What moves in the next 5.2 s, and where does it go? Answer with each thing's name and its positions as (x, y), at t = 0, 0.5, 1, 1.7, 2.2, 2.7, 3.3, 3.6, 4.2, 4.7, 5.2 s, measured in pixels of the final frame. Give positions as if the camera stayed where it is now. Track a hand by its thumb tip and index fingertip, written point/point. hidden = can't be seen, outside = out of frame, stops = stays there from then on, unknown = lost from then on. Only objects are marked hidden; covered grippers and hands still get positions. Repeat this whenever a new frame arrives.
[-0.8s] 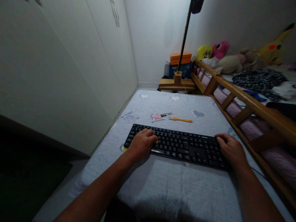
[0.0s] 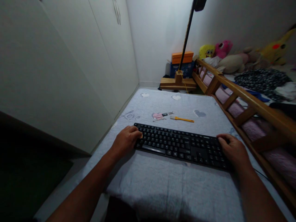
small yellow-orange cleaning sponge: (141, 136) (131, 135) (136, 135) (153, 143) (157, 145) (140, 141) (129, 139) (131, 137) (125, 139) (138, 141) (140, 140)
left hand: (139, 136)/(141, 138) (127, 136)/(131, 137) (132, 136)/(137, 137) (150, 141)/(153, 144) (154, 144)/(157, 146) (136, 140)/(140, 143) (123, 140)/(128, 141) (127, 138)/(131, 139) (121, 141)/(126, 141) (135, 141)/(139, 142) (136, 140)/(141, 141)

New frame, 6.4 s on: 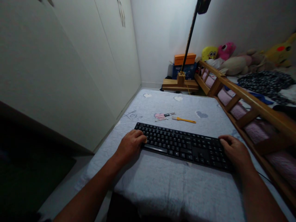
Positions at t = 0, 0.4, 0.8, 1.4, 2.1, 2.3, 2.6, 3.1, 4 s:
small yellow-orange cleaning sponge: (146, 141) (136, 139) (129, 139) (158, 148) (156, 148) (150, 146) (143, 144) (132, 141) (130, 140)
left hand: (143, 140)/(145, 143) (132, 140)/(136, 141) (124, 140)/(129, 141) (155, 146)/(159, 149) (153, 147)/(157, 150) (147, 145)/(150, 148) (140, 143)/(143, 146) (128, 142)/(133, 144) (125, 141)/(131, 142)

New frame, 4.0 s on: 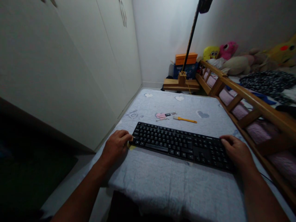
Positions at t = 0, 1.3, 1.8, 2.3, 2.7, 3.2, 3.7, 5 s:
small yellow-orange cleaning sponge: (132, 139) (144, 139) (137, 138) (131, 137) (140, 136) (135, 135) (138, 137) (140, 135)
left hand: (126, 140)/(132, 141) (139, 140)/(144, 141) (133, 140)/(138, 141) (126, 138)/(132, 139) (137, 137)/(141, 138) (131, 136)/(135, 137) (135, 138)/(139, 139) (138, 135)/(140, 137)

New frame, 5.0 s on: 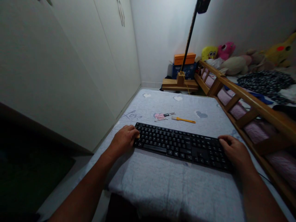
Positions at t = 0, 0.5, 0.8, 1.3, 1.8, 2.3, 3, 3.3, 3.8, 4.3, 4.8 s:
small yellow-orange cleaning sponge: (138, 136) (137, 139) (149, 130) (158, 130) (153, 133) (149, 132) (165, 138) (166, 138) (159, 136) (151, 134) (143, 132)
left hand: (136, 136)/(138, 138) (135, 138)/(138, 141) (146, 128)/(149, 131) (155, 129)/(157, 132) (149, 132)/(153, 135) (145, 130)/(149, 134) (163, 136)/(166, 139) (162, 137)/(166, 141) (156, 135)/(159, 138) (146, 133)/(151, 136) (141, 131)/(143, 134)

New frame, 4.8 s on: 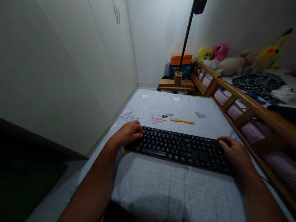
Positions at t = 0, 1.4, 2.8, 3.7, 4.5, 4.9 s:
small yellow-orange cleaning sponge: (141, 135) (146, 129) (132, 127) (147, 131) (143, 131) (140, 129)
left hand: (138, 135)/(141, 137) (142, 129)/(147, 131) (130, 126)/(132, 128) (143, 131)/(147, 133) (142, 129)/(143, 132) (139, 129)/(141, 131)

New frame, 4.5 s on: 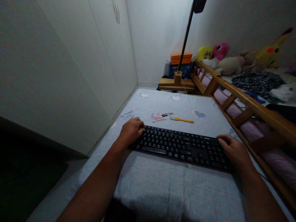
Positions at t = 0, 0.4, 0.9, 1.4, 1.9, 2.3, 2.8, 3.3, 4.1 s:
small yellow-orange cleaning sponge: (143, 129) (140, 128) (141, 127) (146, 130) (141, 128) (146, 129) (145, 129) (140, 127) (150, 130)
left hand: (142, 128)/(143, 130) (139, 127)/(141, 129) (139, 127)/(141, 129) (145, 130)/(147, 133) (140, 127)/(142, 129) (143, 128)/(146, 130) (143, 129)/(145, 131) (139, 127)/(140, 128) (146, 131)/(150, 132)

